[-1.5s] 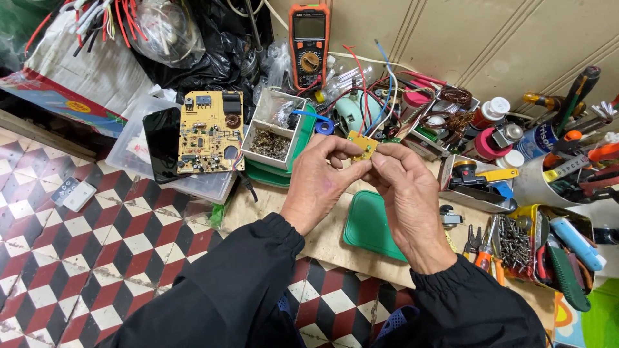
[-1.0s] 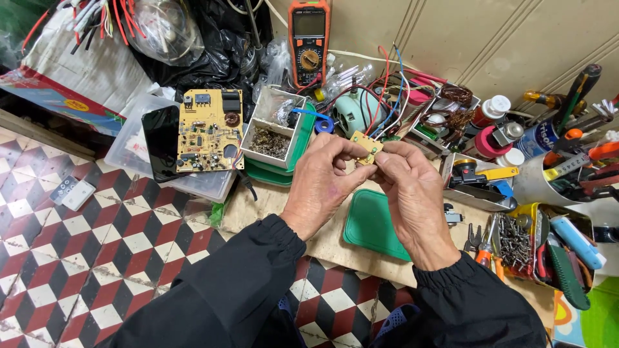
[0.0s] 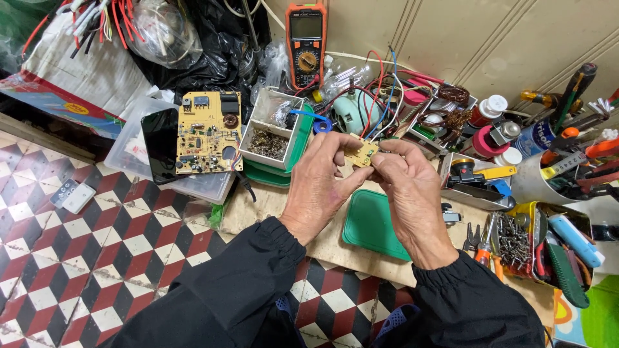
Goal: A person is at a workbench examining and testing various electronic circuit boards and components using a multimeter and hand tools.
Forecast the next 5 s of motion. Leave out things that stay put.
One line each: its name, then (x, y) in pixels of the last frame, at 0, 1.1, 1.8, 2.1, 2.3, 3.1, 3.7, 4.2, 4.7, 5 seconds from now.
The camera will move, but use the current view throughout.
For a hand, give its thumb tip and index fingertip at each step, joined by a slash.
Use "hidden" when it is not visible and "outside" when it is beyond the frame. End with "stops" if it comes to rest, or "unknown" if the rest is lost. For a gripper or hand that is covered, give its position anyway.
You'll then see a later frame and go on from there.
left hand: (371, 170)/(356, 146) (374, 175)/(350, 134) stops

